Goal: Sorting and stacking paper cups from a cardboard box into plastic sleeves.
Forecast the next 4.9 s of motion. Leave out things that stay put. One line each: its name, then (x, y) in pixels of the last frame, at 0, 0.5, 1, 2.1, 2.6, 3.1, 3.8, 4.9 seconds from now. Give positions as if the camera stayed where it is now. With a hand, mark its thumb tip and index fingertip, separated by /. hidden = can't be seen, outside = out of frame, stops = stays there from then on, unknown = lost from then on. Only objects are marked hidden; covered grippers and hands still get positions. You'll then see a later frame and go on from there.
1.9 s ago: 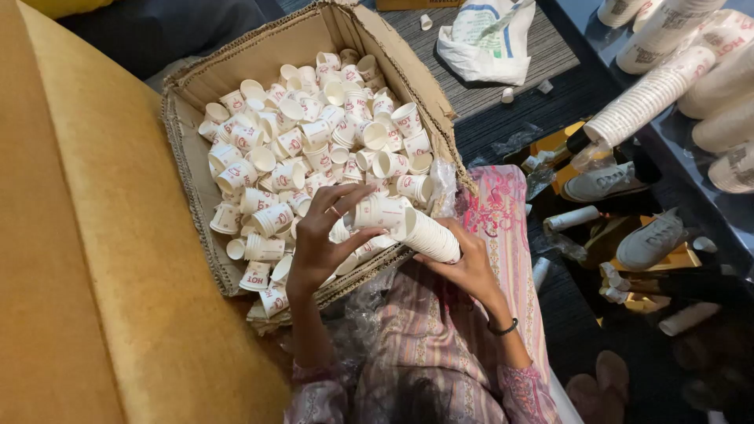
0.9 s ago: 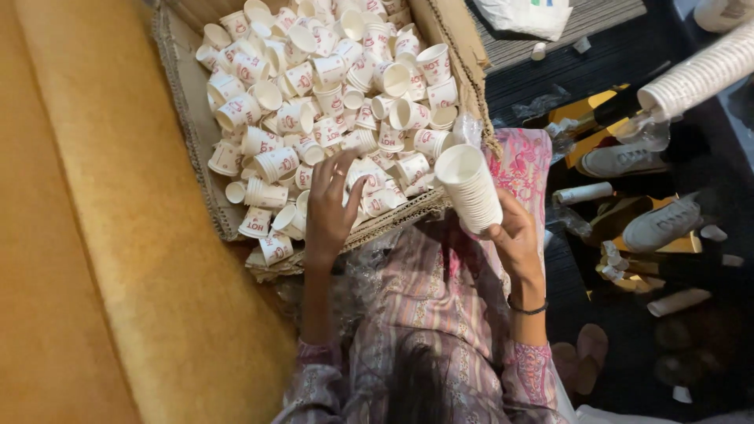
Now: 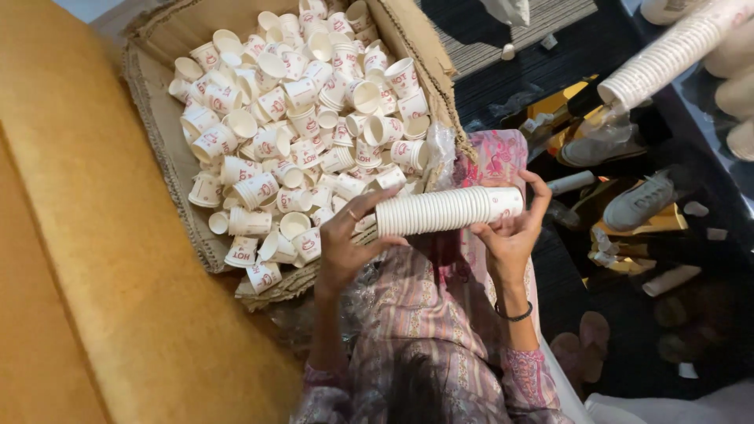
tall stack of white paper cups: (449, 210) (495, 222) (526, 225) (560, 298) (551, 281) (563, 271) (551, 290) (505, 284)
clear plastic sleeve: hidden hidden (337, 286) (459, 181) (489, 201) (499, 199) (516, 240) (504, 212)
left hand: (407, 241)/(395, 192) (495, 314)/(476, 246) (346, 298)/(342, 295) (452, 187)/(416, 144) (473, 194)/(473, 163) (458, 172)/(462, 159) (481, 248)/(496, 237) (483, 250)/(485, 247)
right hand: (470, 225)/(525, 171) (515, 205)/(513, 175) (548, 204)/(516, 188) (587, 293)/(572, 227) (571, 271)/(570, 216) (588, 260)/(585, 219) (568, 275)/(567, 246) (497, 272)/(527, 253)

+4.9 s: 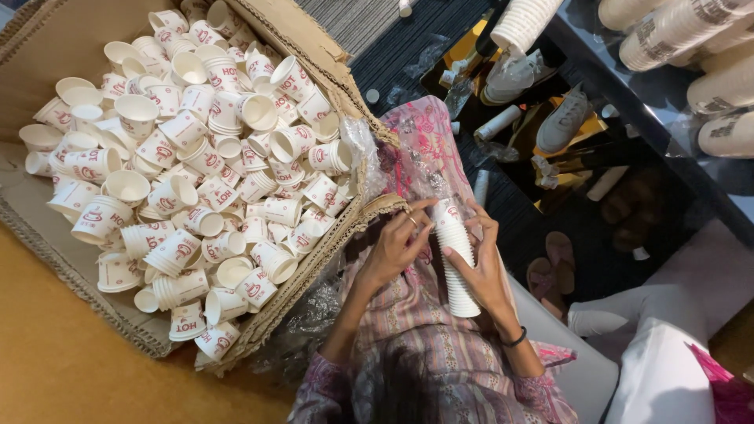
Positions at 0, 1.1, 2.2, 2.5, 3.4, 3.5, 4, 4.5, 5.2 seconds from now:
tall stack of white paper cups: (456, 257) (436, 210) (443, 175) (450, 185) (448, 194) (450, 190) (461, 201) (734, 78) hidden
clear plastic sleeve: (434, 186) (426, 152) (446, 163) (450, 182) (448, 191) (450, 188) (461, 201) (734, 78) hidden
left hand: (427, 230)/(428, 226) (445, 273)/(406, 198) (433, 237)/(426, 223) (449, 254)/(445, 252) (436, 235)/(457, 213) (436, 228)/(454, 206) (450, 256)/(470, 240) (381, 249)/(384, 230) (212, 265)/(204, 254)
right hand: (445, 248)/(467, 220) (456, 202)/(450, 189) (454, 227)/(459, 225) (471, 228)/(485, 223) (465, 242)/(474, 235) (459, 249)/(466, 240) (476, 238)/(467, 216) (646, 99)/(687, 105) (332, 183)/(325, 156)

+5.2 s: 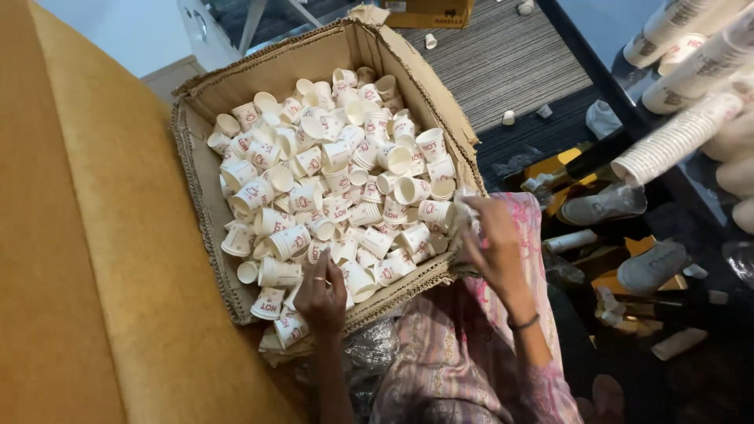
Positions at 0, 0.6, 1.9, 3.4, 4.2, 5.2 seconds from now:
stack of nested red-printed paper cups: hidden (346, 250) (329, 263) (345, 275) stops
left hand: (328, 262)/(327, 250) (364, 267)/(339, 237) (344, 266)/(340, 241) (351, 272)/(350, 251) (362, 269)/(357, 248) (357, 269)/(338, 237)
right hand: (461, 224)/(466, 201) (361, 264)/(360, 249) (335, 257)/(326, 220) (345, 402)/(330, 357) (427, 369)/(464, 328) (414, 234)/(425, 223)

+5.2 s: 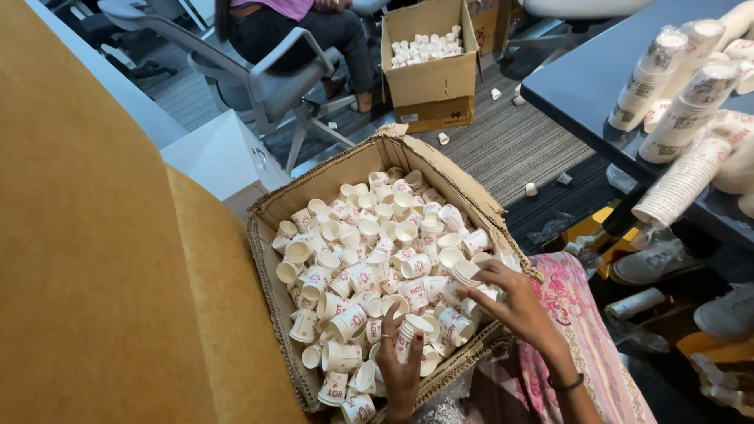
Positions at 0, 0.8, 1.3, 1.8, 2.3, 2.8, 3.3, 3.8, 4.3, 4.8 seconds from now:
stack of nested red-printed paper cups: (411, 337) (420, 336) (417, 333) (405, 333) (406, 331) (403, 335) (416, 331) (418, 334) (421, 334) (424, 327)
left hand: (419, 331)/(397, 304) (422, 334)/(416, 311) (422, 332)/(407, 305) (409, 333)/(384, 306) (407, 343)/(387, 308) (407, 336)/(400, 312) (422, 334)/(404, 303) (420, 339)/(406, 315) (428, 335)/(414, 308) (432, 340)/(411, 305)
right hand: (465, 291)/(473, 282) (465, 312)/(449, 277) (455, 300)/(457, 272) (451, 314)/(445, 271) (419, 324)/(421, 316) (440, 339)/(431, 295) (447, 307)/(457, 273) (438, 301)/(434, 285) (451, 300)/(446, 276) (442, 317)/(441, 304)

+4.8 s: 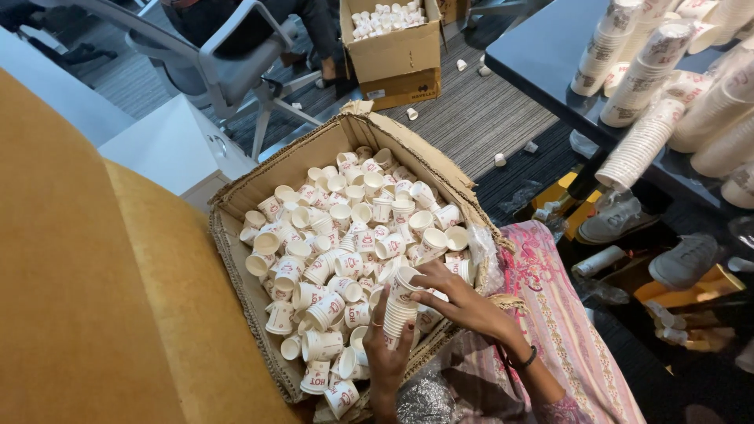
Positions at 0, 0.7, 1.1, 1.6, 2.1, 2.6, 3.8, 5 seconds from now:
stack of nested red-printed paper cups: (399, 309) (391, 318) (395, 317) (424, 325) (400, 319) (431, 331) (404, 316) (394, 316)
left hand: (408, 321)/(385, 287) (400, 322)/(381, 293) (404, 320)/(384, 292) (439, 336)/(425, 298) (411, 323)/(387, 294) (436, 345)/(424, 303) (412, 321)/(393, 290) (404, 318)/(382, 287)
right hand: (417, 297)/(415, 283) (426, 302)/(410, 282) (434, 287)/(422, 278) (431, 304)/(420, 270) (418, 317)/(409, 296) (451, 309)/(444, 264) (419, 263)/(413, 237) (423, 289)/(419, 255)

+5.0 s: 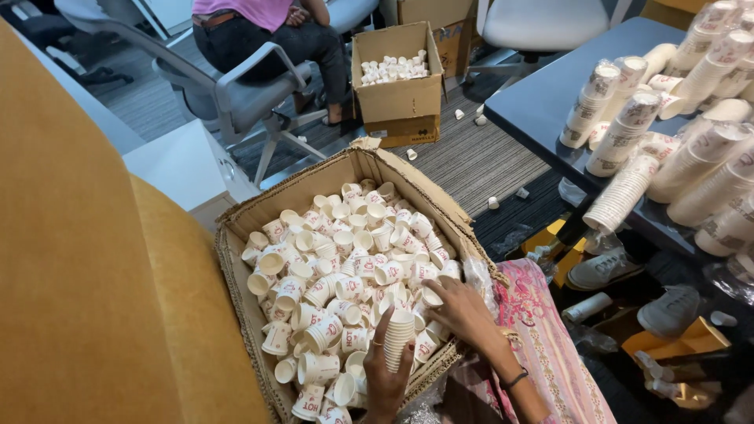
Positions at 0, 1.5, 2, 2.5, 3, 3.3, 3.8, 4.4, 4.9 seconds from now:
stack of nested red-printed paper cups: (398, 339) (406, 336) (429, 347) (416, 337) (391, 328) (410, 331) (389, 314) (406, 318) (442, 332)
left hand: (407, 342)/(388, 309) (413, 346)/(392, 307) (439, 365)/(425, 317) (422, 353)/(400, 315) (402, 342)/(374, 310) (415, 349)/(395, 312) (394, 331)/(369, 301) (411, 335)/(392, 303) (384, 334)/(410, 315)
right hand: (426, 316)/(423, 282) (459, 318)/(445, 291) (436, 307)/(438, 307) (459, 288)/(421, 283) (419, 318)/(418, 301) (441, 286)/(446, 259) (447, 271)/(450, 254) (453, 278)/(453, 271) (474, 300)/(475, 281)

